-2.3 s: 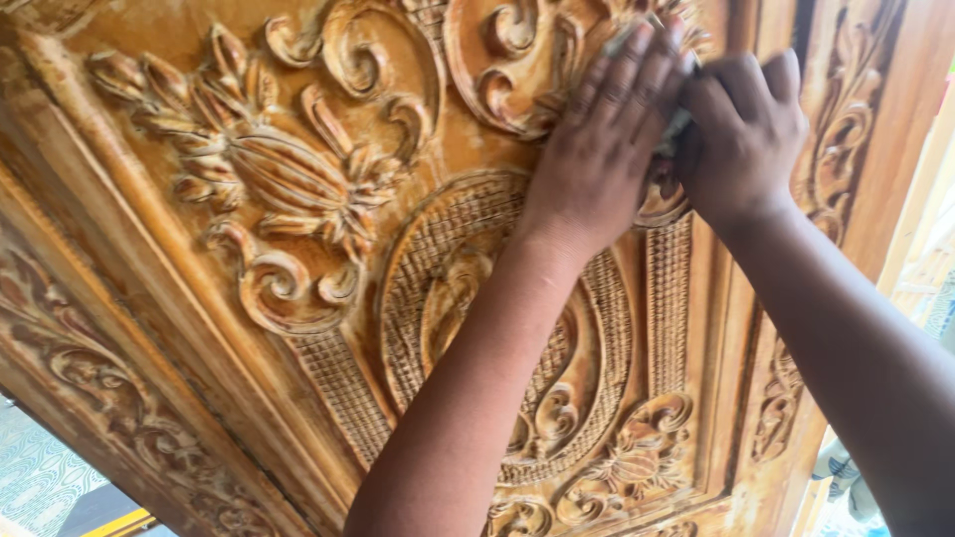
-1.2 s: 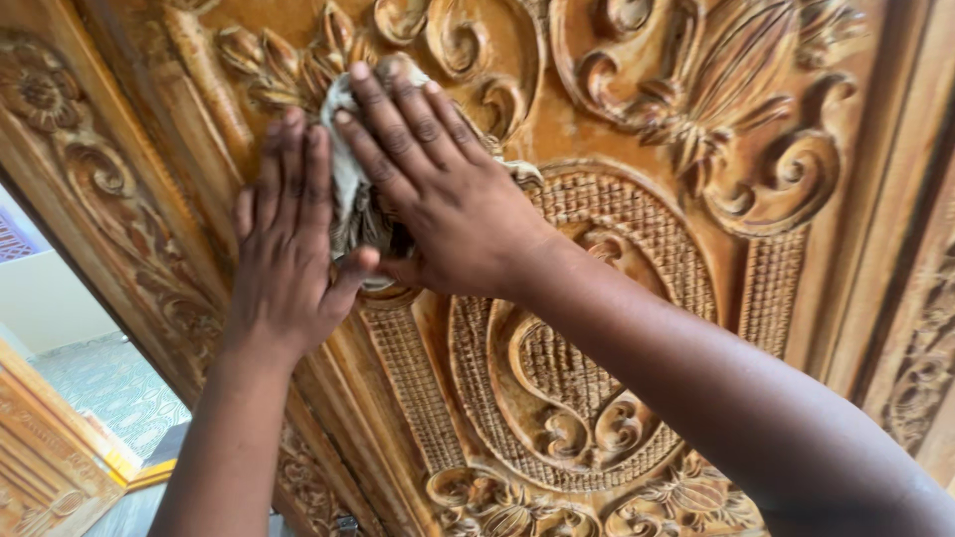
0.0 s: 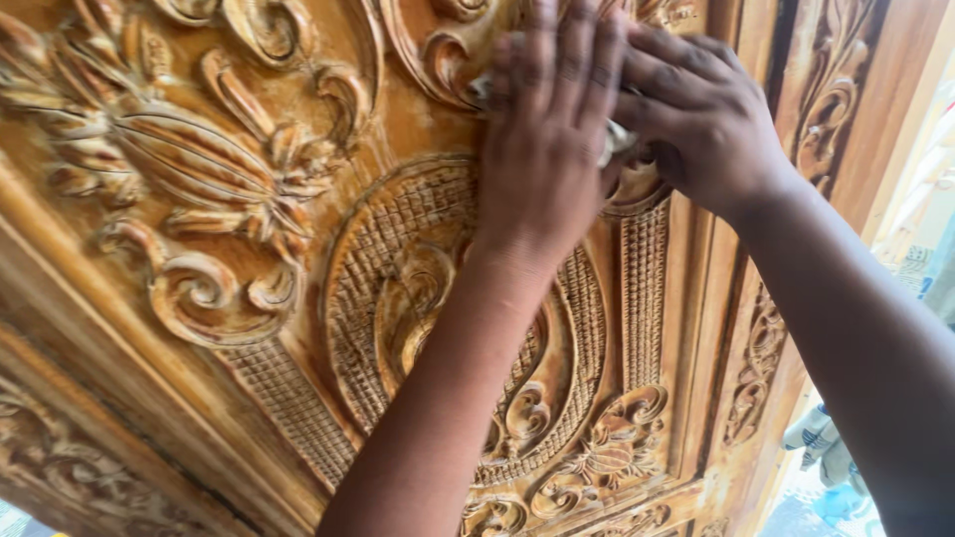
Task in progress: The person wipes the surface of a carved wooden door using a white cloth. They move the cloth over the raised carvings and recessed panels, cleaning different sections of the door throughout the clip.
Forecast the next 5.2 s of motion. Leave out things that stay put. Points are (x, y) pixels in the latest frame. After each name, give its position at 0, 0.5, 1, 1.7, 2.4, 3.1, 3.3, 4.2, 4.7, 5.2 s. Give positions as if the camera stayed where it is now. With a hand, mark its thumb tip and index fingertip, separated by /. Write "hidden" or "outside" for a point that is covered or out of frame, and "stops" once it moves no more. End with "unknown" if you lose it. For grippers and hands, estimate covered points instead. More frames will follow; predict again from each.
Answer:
white cloth: (609, 131) (655, 210) (625, 227) (235, 246) (489, 193) (594, 364) (539, 430) (198, 318) (454, 175) (543, 295)
left hand: (612, 122)/(608, 14) (692, 263)/(716, 213) (616, 226)/(656, 174) (277, 280)/(163, 219) (453, 169)/(464, 103) (575, 390)/(592, 353) (522, 472)/(532, 430) (234, 362)/(152, 293) (453, 210)/(453, 148) (561, 338)/(561, 289)
right hand: (635, 126)/(595, 94) (700, 269)/(682, 249) (634, 267)/(628, 210) (287, 310)/(198, 272) (509, 176)/(477, 169) (598, 418)/(584, 397) (555, 483)/(534, 462) (276, 345)/(175, 333) (484, 198)/(463, 152) (563, 322)/(572, 295)

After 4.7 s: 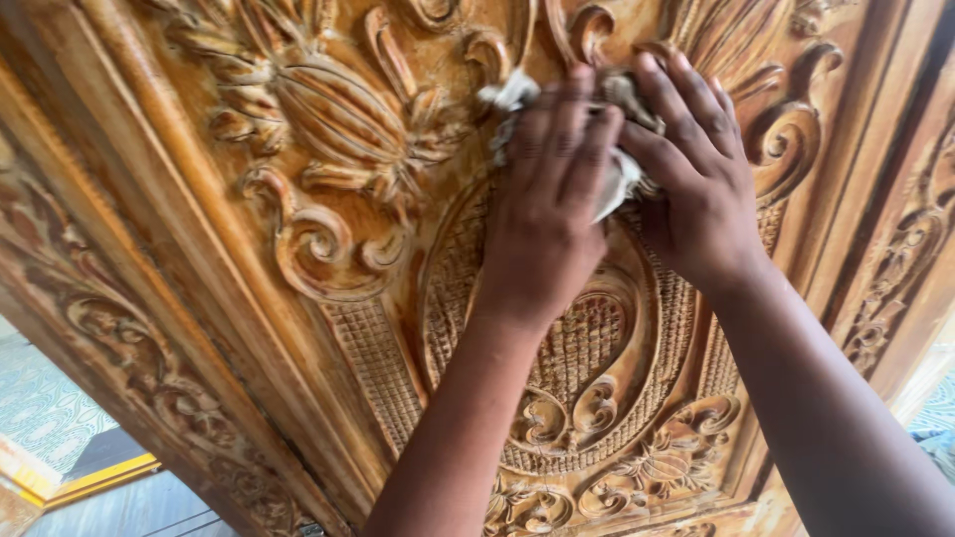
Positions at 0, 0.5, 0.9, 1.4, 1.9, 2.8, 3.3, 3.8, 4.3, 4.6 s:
white cloth: (600, 137) (651, 277) (608, 389) (453, 410) (382, 228) (619, 331) (539, 426) (362, 447) (443, 452) (507, 476)
left hand: (588, 174)/(615, 106) (662, 323)/(676, 270) (602, 420)/(606, 378) (474, 450)/(435, 410) (387, 239)/(333, 190) (600, 360)/(620, 313) (524, 460)/(523, 409) (357, 466)/(339, 421) (446, 492)/(418, 448) (516, 506)/(495, 468)
right hand: (623, 165)/(614, 114) (668, 307)/(682, 281) (597, 410)/(613, 378) (475, 443)/(454, 402) (428, 236)/(369, 193) (631, 352)/(626, 314) (547, 448)/(538, 413) (399, 463)/(374, 429) (470, 492)/(446, 459) (542, 503)/(520, 478)

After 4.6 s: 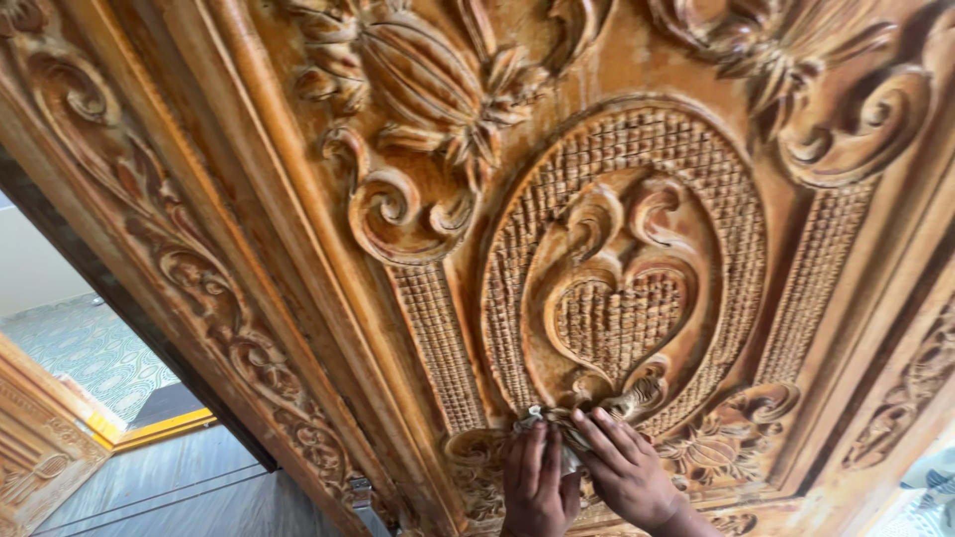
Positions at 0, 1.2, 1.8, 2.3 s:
white cloth: (564, 436) (507, 438) (448, 273) (535, 408)
left hand: (573, 464)/(554, 427) (509, 452)/(480, 415) (463, 319)/(437, 270) (551, 427)/(521, 405)
right hand: (596, 464)/(576, 439) (528, 448)/(513, 414) (474, 311)/(457, 264) (567, 443)/(556, 415)

